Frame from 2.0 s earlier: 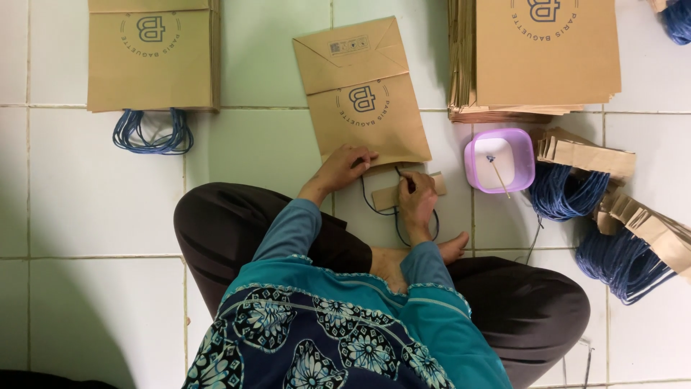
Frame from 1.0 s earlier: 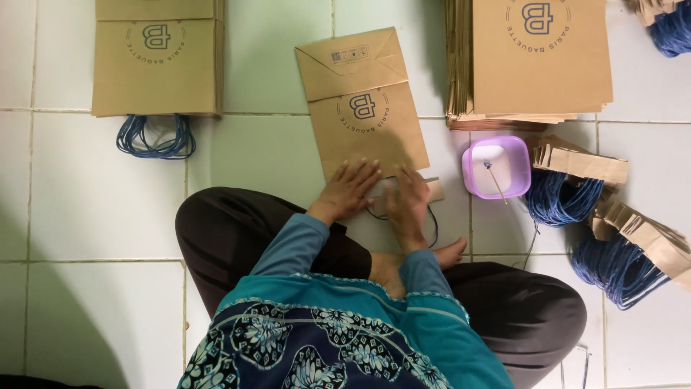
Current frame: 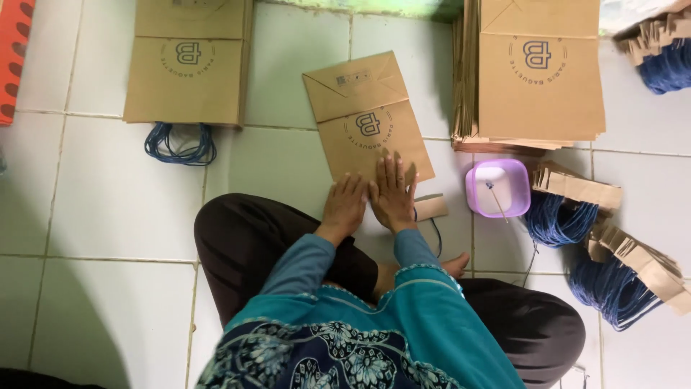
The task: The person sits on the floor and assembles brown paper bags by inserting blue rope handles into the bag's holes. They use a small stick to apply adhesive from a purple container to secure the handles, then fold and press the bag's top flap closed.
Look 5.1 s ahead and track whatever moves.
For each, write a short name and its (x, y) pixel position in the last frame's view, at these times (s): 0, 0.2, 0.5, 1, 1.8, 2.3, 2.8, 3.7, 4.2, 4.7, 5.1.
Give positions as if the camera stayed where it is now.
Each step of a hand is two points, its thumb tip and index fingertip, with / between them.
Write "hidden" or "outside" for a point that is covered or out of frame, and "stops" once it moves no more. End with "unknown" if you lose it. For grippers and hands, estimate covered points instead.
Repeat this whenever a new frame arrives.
left hand: (365, 198)/(366, 180) (371, 180)/(369, 159) (372, 182)/(371, 160) (375, 184)/(378, 161) (381, 181)/(381, 157) (383, 185)/(383, 161) (375, 188)/(377, 164) (373, 184)/(369, 160) (374, 184)/(372, 159) (376, 184)/(378, 161) (375, 185)/(377, 162)
right hand: (369, 182)/(380, 161) (373, 187)/(378, 165) (373, 191)/(375, 172) (372, 199)/(380, 181) (408, 170)/(419, 152) (389, 170)/(396, 150) (374, 191)/(379, 172) (371, 165)/(380, 149) (401, 157)/(413, 138) (376, 177)/(384, 158) (372, 195)/(380, 176)

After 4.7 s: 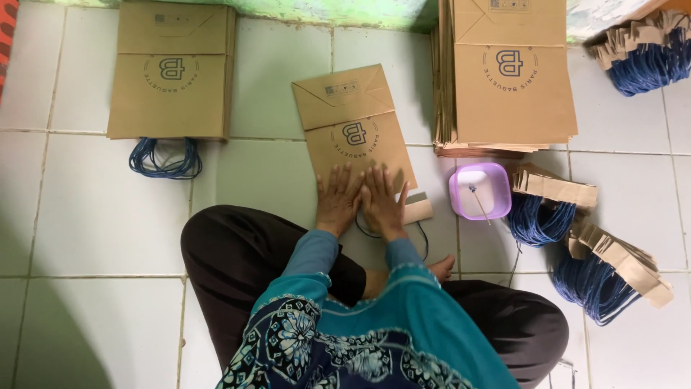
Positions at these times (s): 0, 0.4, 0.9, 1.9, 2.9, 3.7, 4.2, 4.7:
blue rope handle with paper strip: (412, 213) (412, 213) (426, 237) (624, 381) (638, 317) hidden hidden outside
small glue stick: (479, 203) (479, 203) (479, 203) (479, 203) (480, 202) (457, 229) (449, 236) (469, 227)
left hand: (362, 195)/(364, 173) (361, 196)/(363, 173) (364, 197)/(367, 175) (404, 244)/(422, 232) (407, 239)/(414, 224) (426, 239)/(438, 220) (435, 248)/(452, 225) (427, 244)/(444, 225)
right hand: (362, 188)/(369, 170) (358, 206)/(366, 187) (386, 220)/(390, 216) (415, 247)/(420, 242) (486, 212)/(486, 213) (469, 247)/(469, 246) (457, 249)/(457, 248) (477, 246)/(476, 245)

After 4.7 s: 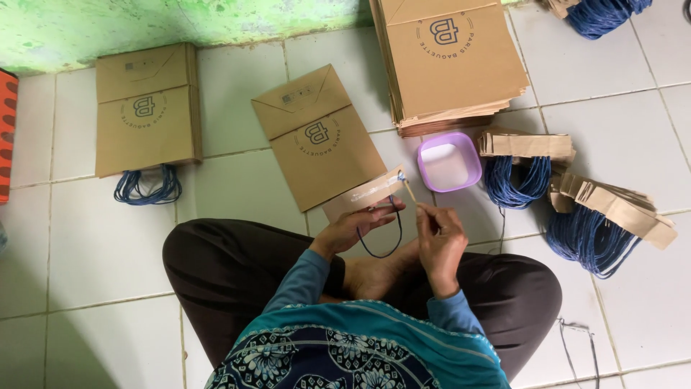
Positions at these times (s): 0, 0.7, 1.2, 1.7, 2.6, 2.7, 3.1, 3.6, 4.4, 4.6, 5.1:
small glue stick: (410, 192) (383, 205) (412, 190) (410, 189) (371, 211) (391, 202) (367, 212) (383, 204) (404, 194) (406, 192) (397, 197)
left hand: (380, 218)/(394, 197) (379, 217)/(394, 197) (379, 221)/(397, 201) (374, 221)/(392, 197) (370, 218)/(385, 188) (369, 215)/(385, 198) (369, 219)/(385, 191) (372, 216)/(383, 201) (369, 216)/(371, 212) stops
right hand: (420, 209)/(420, 208) (391, 220)/(390, 215) (424, 207)/(423, 200) (418, 206)/(418, 201) (381, 225)/(377, 219) (401, 218)/(400, 212) (377, 223)/(373, 216) (390, 218)/(387, 216) (414, 210)/(413, 205) (417, 209)/(415, 204) (410, 212)/(408, 210)

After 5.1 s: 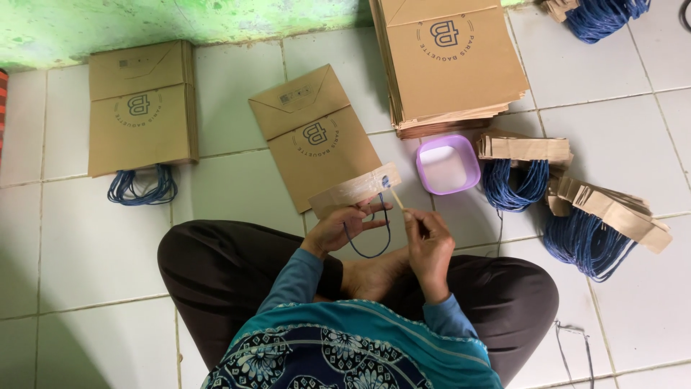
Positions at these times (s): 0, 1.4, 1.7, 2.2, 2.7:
small glue stick: (396, 199) (385, 205) (396, 196) (444, 181) (433, 184)
left hand: (367, 216)/(370, 211) (369, 221)/(386, 181) (371, 218)/(387, 191) (378, 211)/(385, 191) (380, 207)/(387, 190)
right hand: (409, 214)/(407, 211) (391, 220)/(390, 214) (407, 210)/(406, 205) (450, 187)/(453, 187) (440, 190)/(441, 190)

